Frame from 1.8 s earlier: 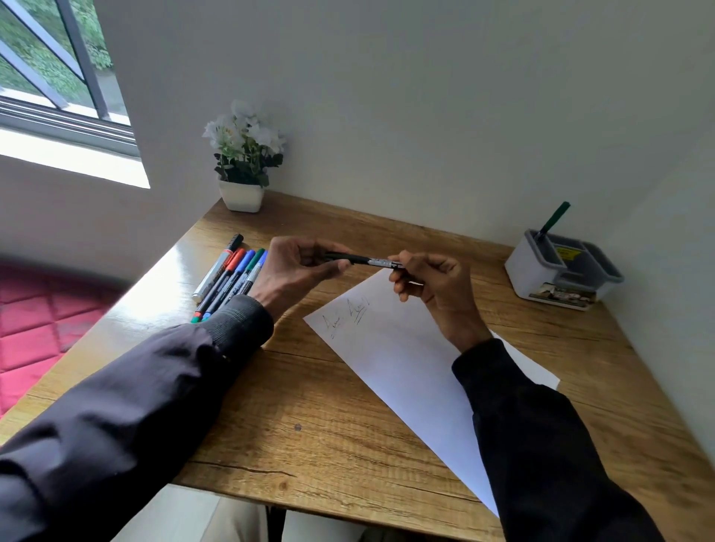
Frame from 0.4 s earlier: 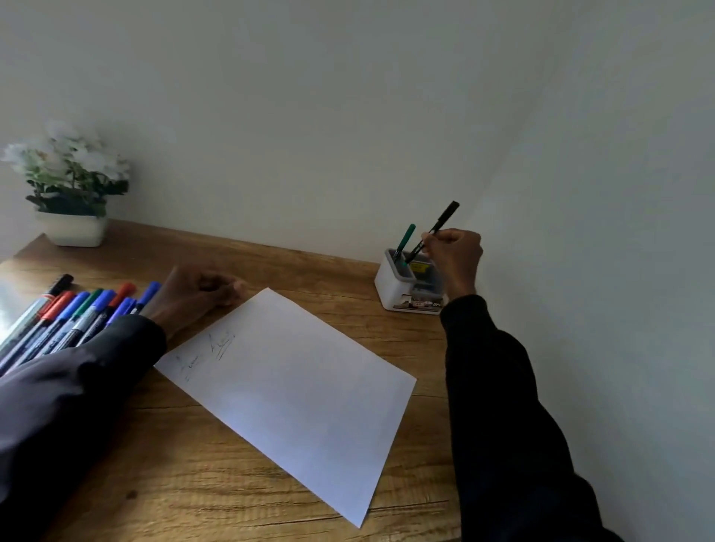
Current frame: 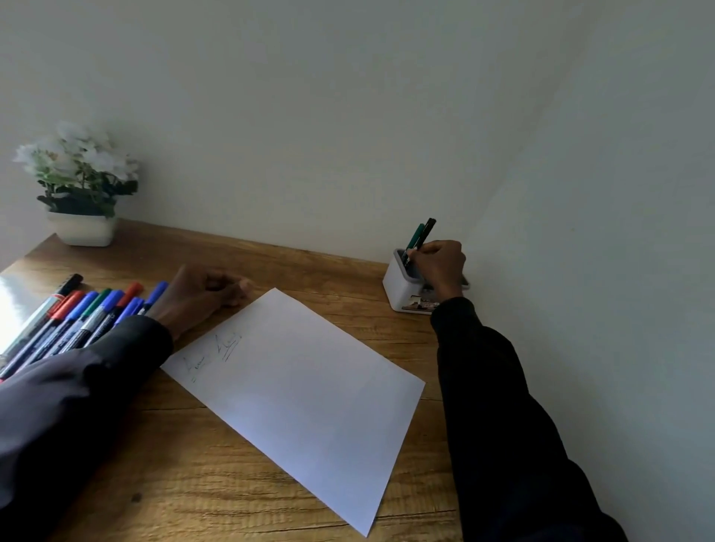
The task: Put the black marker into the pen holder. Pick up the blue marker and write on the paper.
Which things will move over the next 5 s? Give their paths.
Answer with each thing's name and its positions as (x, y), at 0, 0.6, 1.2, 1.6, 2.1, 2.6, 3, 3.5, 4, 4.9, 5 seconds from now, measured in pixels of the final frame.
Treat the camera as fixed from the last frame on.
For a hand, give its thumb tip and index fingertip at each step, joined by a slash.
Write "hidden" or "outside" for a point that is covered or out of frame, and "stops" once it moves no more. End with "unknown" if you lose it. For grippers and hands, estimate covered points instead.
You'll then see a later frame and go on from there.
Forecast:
blue marker: (151, 302) (151, 302) (151, 302) (151, 302) (151, 302) (168, 325) (269, 259) (290, 288) (308, 283) (293, 293) (289, 291)
blue marker cap: (158, 292) (158, 292) (158, 292) (158, 292) (158, 292) (204, 307) (250, 291) (252, 296) (232, 294) (224, 310) (224, 310)
left hand: (245, 286)/(250, 286) (244, 287)/(252, 286) (244, 276)/(246, 278) (167, 283)/(172, 280) (84, 299)/(97, 292) (95, 298)/(105, 287) (165, 287)/(168, 279) (245, 304)/(249, 291) (222, 296)/(226, 298) (224, 312)/(221, 306) (224, 313)/(219, 306)
right hand: (410, 252)/(416, 253) (414, 250)/(418, 253) (380, 250)/(379, 246) (281, 299)/(277, 293) (185, 306)/(150, 289) (220, 312)/(187, 312) (255, 291)/(248, 282) (272, 270)/(254, 293) (296, 273)/(260, 286) (260, 309)/(261, 313) (257, 310)/(259, 313)

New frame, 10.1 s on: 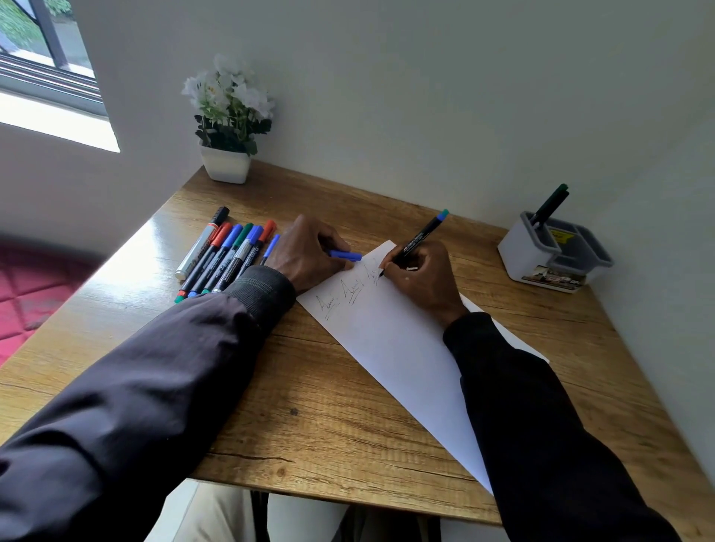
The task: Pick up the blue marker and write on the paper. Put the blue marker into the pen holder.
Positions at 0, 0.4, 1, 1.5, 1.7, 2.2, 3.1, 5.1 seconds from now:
blue marker: (414, 242) (427, 237) (437, 230) (432, 227) (429, 228) (414, 238) (388, 238) (559, 207)
blue marker cap: (345, 256) (345, 256) (355, 239) (364, 236) (365, 237) (376, 242) (362, 225) (572, 190)
left hand: (349, 258)/(344, 251) (348, 258)/(344, 251) (354, 240)/(354, 240) (355, 239)/(361, 234) (356, 240)/(361, 234) (366, 245)/(370, 241) (364, 230)/(361, 222) unknown
right hand: (387, 260)/(388, 267) (398, 253)/(395, 255) (408, 236)/(401, 244) (412, 226)/(403, 228) (408, 226)/(401, 227) (401, 228)/(396, 237) (397, 245)/(391, 238) (540, 228)/(547, 226)

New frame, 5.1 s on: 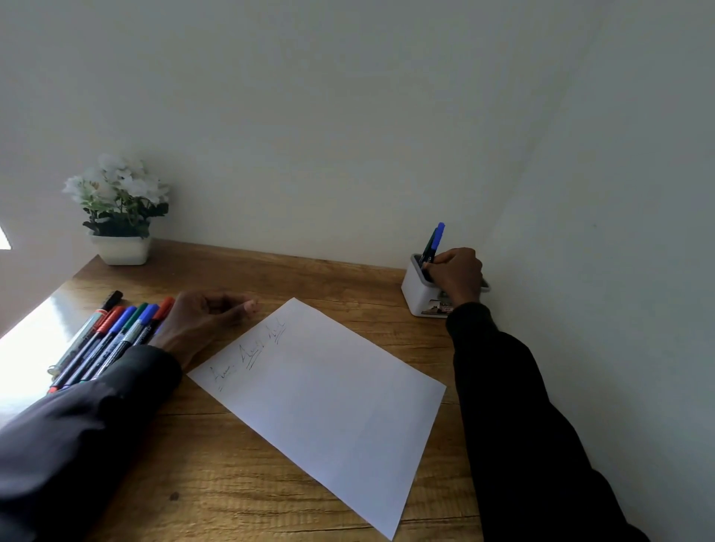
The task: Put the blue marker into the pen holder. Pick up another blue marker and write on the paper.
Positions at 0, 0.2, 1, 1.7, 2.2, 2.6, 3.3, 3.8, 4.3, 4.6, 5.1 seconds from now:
blue marker: (142, 338) (142, 338) (142, 338) (142, 338) (142, 338) (129, 367) (256, 295) (298, 308) (349, 292) (336, 289) (321, 289)
blue marker cap: (438, 234) (441, 236) (438, 246) stops
blue marker cap: (162, 324) (162, 324) (162, 324) (162, 324) (162, 324) (195, 325) (252, 325) (270, 311) (205, 291) (240, 303) (248, 319)
right hand: (426, 267)/(432, 264) (425, 264)/(432, 266) (431, 258)/(438, 260) (334, 302)/(333, 298) (216, 330)/(210, 328) (170, 348)/(150, 342) (259, 308)/(250, 298) (284, 294)/(274, 311) (340, 280)/(316, 284) (313, 298)/(307, 302) (304, 305)/(305, 310)

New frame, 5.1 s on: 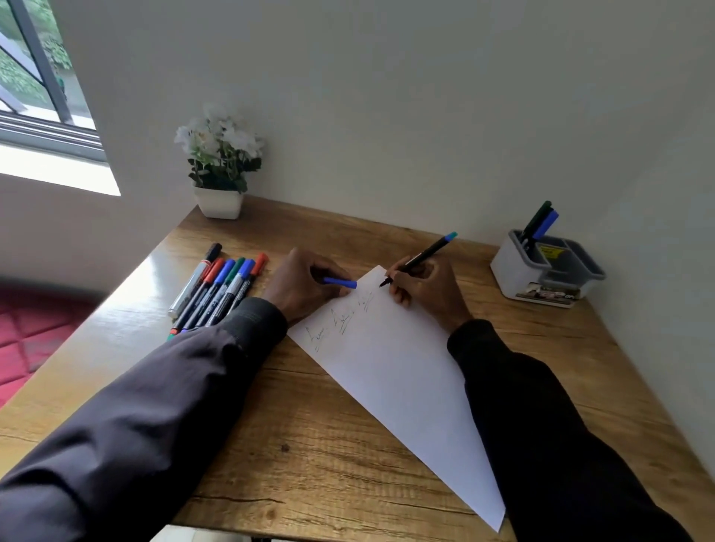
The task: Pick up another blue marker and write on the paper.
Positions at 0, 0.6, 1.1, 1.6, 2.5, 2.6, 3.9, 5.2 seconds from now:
right hand: (394, 274)/(394, 280) (390, 276)/(394, 278) (386, 266)/(387, 269) (393, 270)/(395, 274) (395, 270)/(396, 275) (395, 269)/(395, 274) (404, 263)/(403, 273) (396, 277)/(398, 284)

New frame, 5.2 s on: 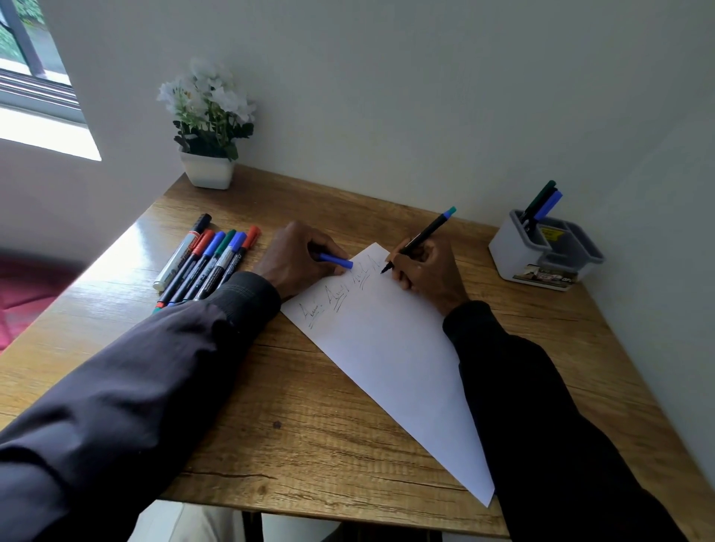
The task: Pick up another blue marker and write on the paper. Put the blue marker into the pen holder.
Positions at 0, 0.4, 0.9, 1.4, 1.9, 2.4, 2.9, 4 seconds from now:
blue marker: (419, 239) (414, 235) (423, 231) (431, 227) (432, 232) (414, 237) (417, 236) (385, 237)
blue marker cap: (336, 260) (336, 260) (337, 260) (335, 260) (337, 250) (338, 240) (339, 239) (344, 236)
white sheet of paper: (406, 348) (406, 348) (406, 348) (406, 348) (406, 348) (396, 361) stops
left hand: (341, 264)/(344, 255) (340, 263)/(345, 255) (340, 265)/(343, 256) (339, 264)/(344, 255) (339, 252)/(346, 246) (341, 246)/(348, 232) stops
right hand: (394, 254)/(395, 262) (390, 248)/(393, 260) (399, 241)/(398, 255) (407, 233)/(405, 251) (403, 234)/(398, 238) (393, 234)/(383, 234) (394, 232)/(392, 235) (379, 234)/(373, 238)

